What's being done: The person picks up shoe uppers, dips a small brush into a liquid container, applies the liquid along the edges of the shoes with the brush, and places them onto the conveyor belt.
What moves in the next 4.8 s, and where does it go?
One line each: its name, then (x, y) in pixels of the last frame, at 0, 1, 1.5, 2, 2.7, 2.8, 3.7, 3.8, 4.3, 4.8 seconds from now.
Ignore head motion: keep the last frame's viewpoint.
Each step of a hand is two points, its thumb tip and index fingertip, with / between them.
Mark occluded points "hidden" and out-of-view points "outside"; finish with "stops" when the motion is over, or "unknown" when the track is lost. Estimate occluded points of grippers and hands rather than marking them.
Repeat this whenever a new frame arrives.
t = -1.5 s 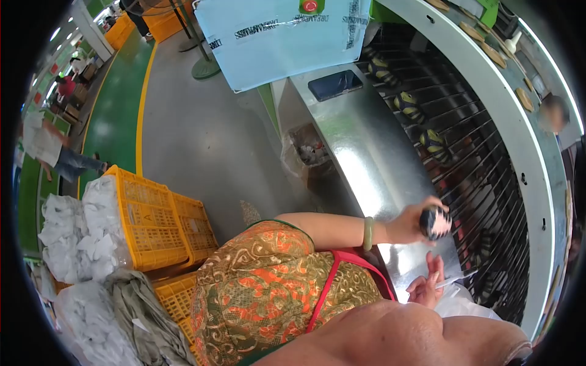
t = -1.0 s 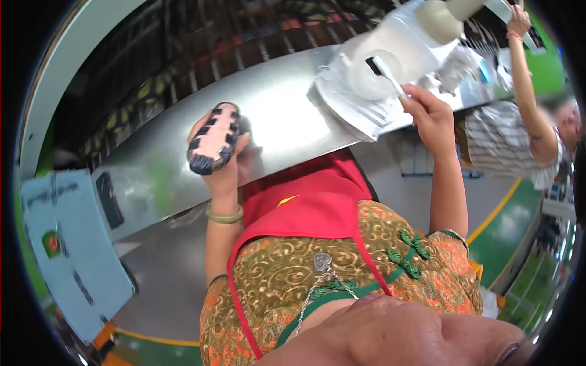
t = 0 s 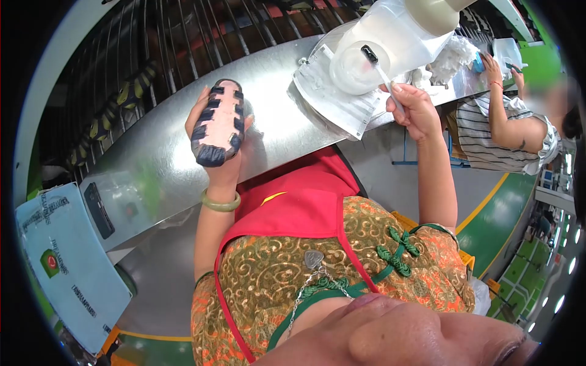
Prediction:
white toothbrush with black bristles: (383, 76) (289, 119) (297, 96) (286, 110) (303, 117) (302, 115) (293, 108) (290, 104) (281, 125) (286, 108)
navy and green sandal upper: (219, 123) (255, 114) (265, 130) (250, 118) (264, 119) (268, 118) (255, 126) (253, 126) (239, 126) (251, 133)
left hand: (255, 117)/(208, 95) (269, 108)/(231, 93) (278, 124)/(246, 106) (260, 112)/(228, 97) (281, 135)/(261, 101) (284, 148)/(270, 105) (224, 123)/(254, 96) (221, 123)/(250, 100) (211, 124)/(233, 97) (239, 133)/(241, 97)
right hand: (394, 86)/(383, 88) (308, 139)/(299, 132) (309, 114)/(307, 104) (305, 127)/(300, 113) (310, 127)/(305, 114) (310, 125)/(306, 111) (304, 116)/(300, 112) (303, 114)/(298, 108) (298, 140)/(296, 129) (297, 121)/(295, 113)

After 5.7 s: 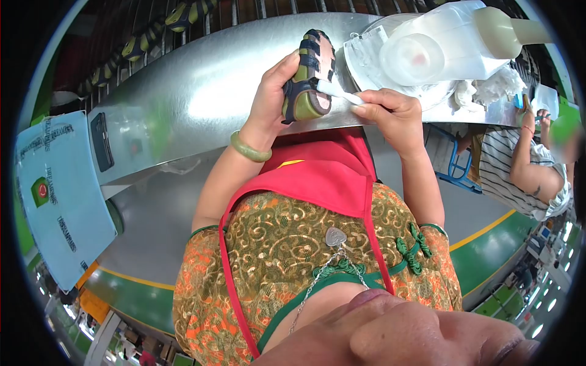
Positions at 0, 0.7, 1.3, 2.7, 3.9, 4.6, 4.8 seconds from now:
white toothbrush with black bristles: (346, 96) (346, 105) (353, 73) (370, 83) (338, 86) (331, 94) (342, 81)
navy and green sandal upper: (309, 77) (304, 84) (300, 91) (272, 69) (297, 78) (293, 76) (273, 50)
left hand: (294, 56)/(316, 56) (286, 59)/(317, 63) (273, 67)/(308, 69) (291, 111)/(289, 50) (304, 75)/(297, 46) (302, 76)/(290, 47) (299, 62)/(276, 28)
right hand: (358, 109)/(358, 98) (362, 103)/(361, 93) (364, 88)/(363, 80) (377, 98)/(372, 87) (351, 102)/(350, 89) (345, 106)/(343, 92) (359, 96)/(360, 84)

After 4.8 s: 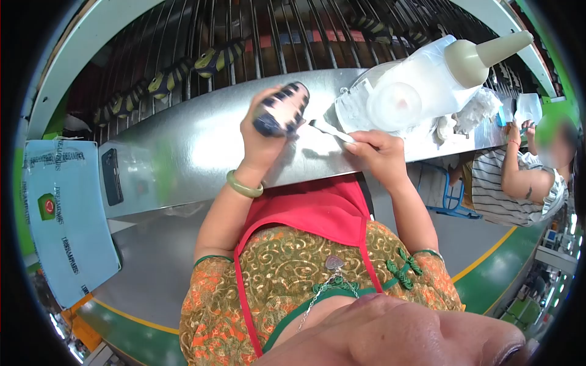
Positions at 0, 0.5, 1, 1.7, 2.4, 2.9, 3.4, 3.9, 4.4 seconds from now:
white toothbrush with black bristles: (337, 134) (370, 129) (374, 104) (354, 99) (334, 109) (347, 104) (361, 104) (386, 106) (411, 121)
navy and green sandal upper: (281, 110) (319, 24) (333, 43) stops
navy and green sandal upper: (218, 59) (218, 59) (218, 59) (222, 54) (304, 115) (311, 127) (311, 138) (272, 114) (260, 125)
left hand: (302, 120)/(283, 92) (315, 37)/(315, 36) (307, 40)/(290, 40) (196, 49)/(213, 39) (276, 104)/(310, 102) (284, 112)/(319, 111) (285, 122)/(323, 127) (262, 135)/(274, 94) (292, 143)/(276, 111)
right hand: (351, 145)/(351, 135) (374, 138)/(369, 131) (383, 120)/(371, 115) (365, 116)/(348, 113) (345, 119)/(338, 113) (361, 114)/(360, 105) (377, 108)/(378, 98) (395, 128)/(391, 118) (420, 133)/(425, 129)

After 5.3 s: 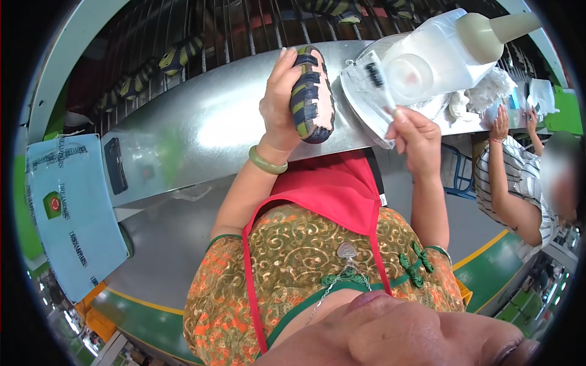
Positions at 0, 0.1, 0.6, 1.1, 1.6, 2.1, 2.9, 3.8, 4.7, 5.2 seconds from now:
white toothbrush with black bristles: (385, 96) (368, 106) (349, 101) (356, 82) (350, 106) (351, 113) (346, 119) (355, 111) (343, 109) (336, 115)
navy and green sandal upper: (312, 94) (312, 94) (320, 104) (323, 110) (314, 97) (316, 97) (311, 104) (321, 121) (300, 115) (301, 116)
left hand: (320, 89)/(301, 70) (320, 86)/(302, 69) (323, 92)/(310, 78) (327, 100)/(317, 84) (320, 93)/(307, 72) (324, 97)/(310, 72) (319, 104)/(307, 76) (324, 164)/(335, 114) (278, 111)/(300, 80) (295, 113)/(293, 74)
right hand: (397, 115)/(389, 110) (380, 124)/(372, 116) (362, 122)/(359, 110) (367, 99)/(367, 89) (361, 123)/(358, 109) (361, 129)/(360, 115) (355, 134)/(355, 121) (362, 123)/(363, 111) (350, 126)/(355, 114) (345, 131)/(344, 119)

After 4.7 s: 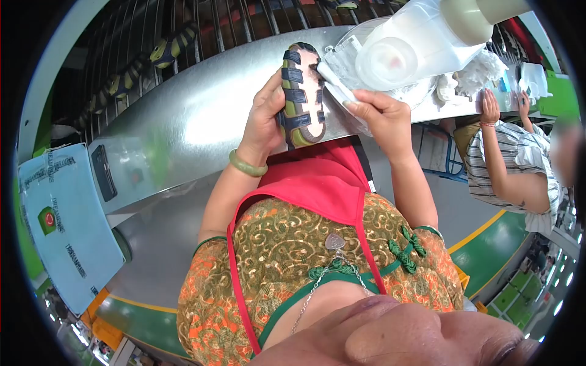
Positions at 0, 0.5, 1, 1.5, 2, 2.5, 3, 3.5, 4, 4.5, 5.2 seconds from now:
white toothbrush with black bristles: (342, 90) (337, 96) (340, 83) (329, 109) (325, 121) (345, 105) (327, 75) (332, 101) (320, 104) (319, 111) (310, 109)
navy and green sandal upper: (302, 95) (304, 96) (301, 103) (294, 100) (289, 105) (244, 94) (271, 101) (277, 102) (280, 104) (280, 101) (282, 97)
left hand: (282, 90)/(300, 63) (298, 93)/(293, 57) (295, 99)/(300, 68) (276, 84)/(295, 73) (268, 81)/(294, 90) (227, 107)/(239, 61) (285, 99)/(264, 70) (289, 97)/(272, 73) (288, 100)/(278, 77) (289, 100)/(279, 74) (299, 105)/(280, 69)
right hand: (351, 106)/(354, 95) (347, 111)/(345, 100) (349, 99)/(350, 87) (341, 122)/(341, 111) (337, 129)/(336, 120) (358, 113)/(356, 102) (338, 91)/(334, 83) (345, 116)/(341, 105) (335, 118)/(332, 107) (336, 122)/(333, 110) (327, 118)/(326, 107)

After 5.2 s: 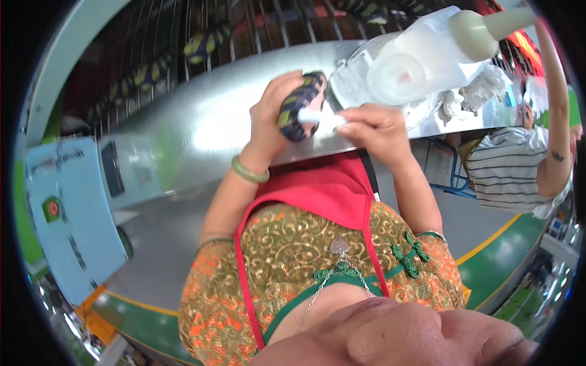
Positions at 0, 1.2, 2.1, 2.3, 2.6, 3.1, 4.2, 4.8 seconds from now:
white toothbrush with black bristles: (328, 119) (429, 96) (426, 91) (418, 93) (400, 95) (378, 102) (372, 107) (379, 102)
navy and green sandal upper: (303, 106) (336, 18) stops
navy and green sandal upper: (207, 43) hidden (273, 72) (309, 85) (354, 89) (367, 89) (350, 86) (358, 100)
left hand: (318, 115)/(304, 81) (267, 20)/(255, 7) (282, 91)/(269, 65) (324, 95)/(310, 65) (350, 87)/(341, 66) (362, 83)/(352, 64) (343, 84)/(340, 63) (355, 136)/(358, 97)
right hand: (343, 128)/(343, 118) (438, 112)/(441, 107) (433, 100)/(424, 105) (427, 107)/(430, 104) (407, 115)/(399, 109) (387, 118)/(382, 109) (380, 122)/(379, 112) (384, 112)/(384, 103)

